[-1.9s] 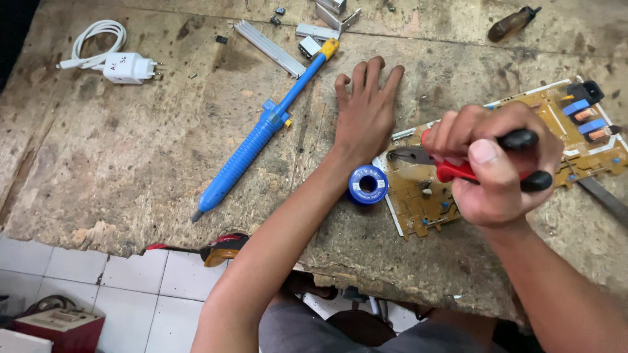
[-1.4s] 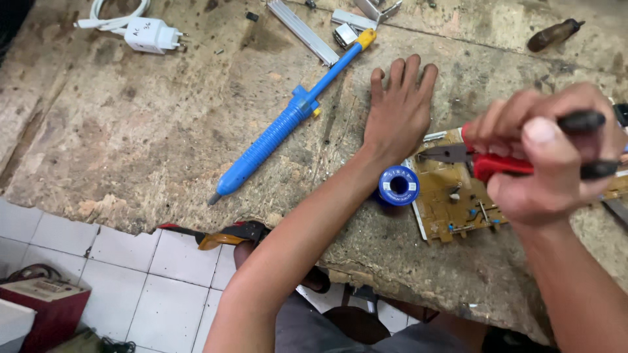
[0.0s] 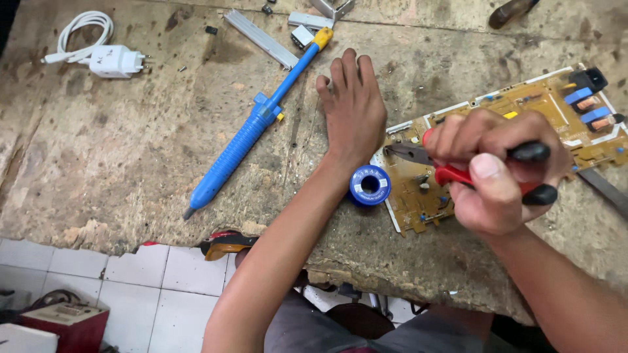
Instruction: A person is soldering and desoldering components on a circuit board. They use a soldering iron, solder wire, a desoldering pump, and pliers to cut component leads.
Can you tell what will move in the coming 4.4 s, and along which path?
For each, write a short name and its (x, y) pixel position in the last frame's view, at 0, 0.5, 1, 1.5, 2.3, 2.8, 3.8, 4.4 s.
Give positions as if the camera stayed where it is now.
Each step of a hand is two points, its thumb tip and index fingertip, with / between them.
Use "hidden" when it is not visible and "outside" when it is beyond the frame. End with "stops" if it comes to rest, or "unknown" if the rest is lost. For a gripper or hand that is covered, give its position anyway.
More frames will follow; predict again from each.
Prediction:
red and black long-nose pliers: (446, 162) (418, 188) (409, 204) (422, 157) (443, 136) (452, 154) (446, 157) (452, 172)
left hand: (364, 99)/(365, 71) (361, 96)/(362, 73) (362, 94)/(358, 74) (361, 94)/(359, 80) (322, 60)/(330, 43) (480, 272)/(474, 201) (475, 271)/(464, 203) (471, 276)/(460, 205)
right hand: (476, 158)/(489, 160) (446, 243)/(463, 239) (429, 278)/(440, 270) (475, 145)/(491, 148) (464, 63)/(467, 83) (473, 78)/(480, 97) (457, 97)/(464, 111) (517, 152)/(518, 156)

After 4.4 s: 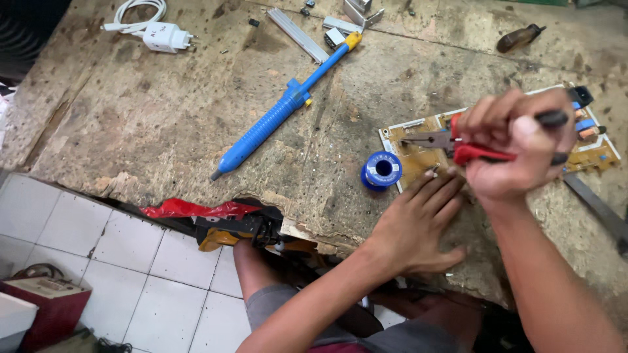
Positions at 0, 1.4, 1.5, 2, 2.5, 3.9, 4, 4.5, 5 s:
red and black long-nose pliers: (463, 143) (413, 172) (428, 167) (462, 90) (439, 74) (464, 184) (459, 183) (491, 221) (477, 234)
left hand: (467, 253)/(461, 192) (460, 243)/(476, 197) (462, 262)/(457, 206) (464, 254)/(462, 186) (470, 253)/(465, 189) (416, 117)/(387, 123) (416, 115)/(396, 118) (408, 118)/(392, 116) (420, 135)/(381, 143)
right hand: (518, 125)/(518, 131) (413, 233)/(425, 227) (450, 221)/(460, 210) (506, 22)/(505, 47) (452, 14)/(466, 22) (497, 215)/(506, 219) (498, 217)/(502, 203) (547, 243)/(537, 234) (502, 266)/(513, 262)

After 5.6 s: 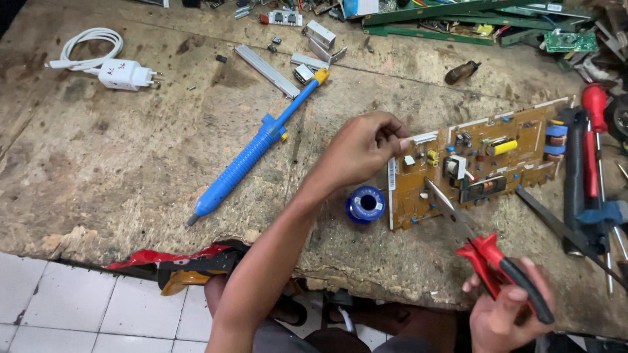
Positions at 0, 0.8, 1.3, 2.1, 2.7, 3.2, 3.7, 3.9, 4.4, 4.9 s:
red and black long-nose pliers: (481, 253) (448, 287) (453, 282) (449, 277) (445, 272) (463, 279) (473, 304) (469, 336) outside outside
brown and green circuit board: (476, 162) (540, 175) (539, 178) (562, 189) (566, 188) (565, 181) (578, 202) (582, 224) (555, 240) (528, 241)
left hand: (405, 147)/(406, 143) (459, 174)/(457, 168) (456, 177)/(450, 175) (476, 182)/(458, 183) (468, 180)/(431, 185) (464, 185)/(434, 186) (471, 224)/(443, 215) (461, 257)/(451, 247) (463, 286)/(449, 296) (460, 281)/(445, 296)
right hand: (513, 287)/(524, 266) (460, 312)/(455, 308) (466, 325)/(462, 320) (443, 296)/(449, 309) (439, 293)/(452, 300) (467, 310)/(461, 296) (468, 325)/(487, 339) outside outside outside

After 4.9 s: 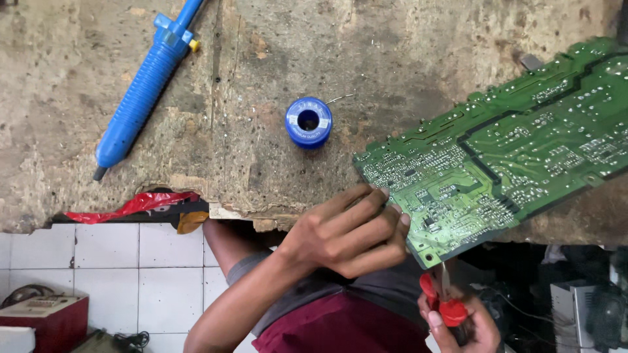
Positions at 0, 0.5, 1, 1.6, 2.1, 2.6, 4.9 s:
red and black long-nose pliers: (444, 300) (428, 285) (428, 291) (565, 297) (518, 279) (542, 287) hidden
brown and green circuit board: (510, 152) (487, 148) (474, 150) (467, 137) (475, 141) (468, 143) (408, 98)
left hand: (409, 217)/(391, 236) (403, 219)/(386, 237) (396, 252)/(394, 236) (337, 182)/(339, 171) (357, 188)/(349, 177) (292, 264)/(266, 226) (361, 93)/(343, 30)
right hand: (432, 312)/(434, 299) (416, 283)/(426, 270) (415, 302)/(424, 283) (551, 304)/(586, 305) (500, 284)/(521, 275) (516, 293)/(529, 254) unknown

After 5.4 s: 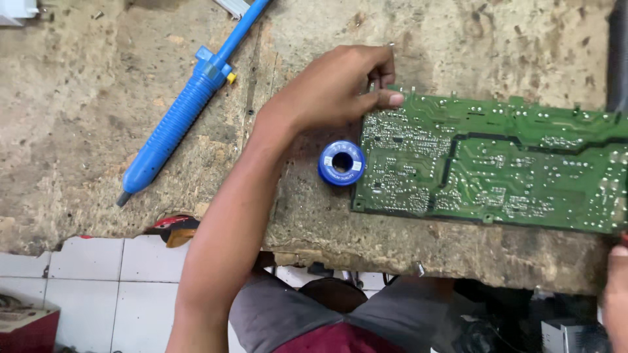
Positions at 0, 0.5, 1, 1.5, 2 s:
brown and green circuit board: (496, 160) (512, 176) (508, 170) (549, 198) (482, 240)
left hand: (401, 106)/(384, 90) (400, 83)/(386, 83) (288, 122)/(262, 94) (347, 206)/(330, 145) (372, 221)/(354, 154)

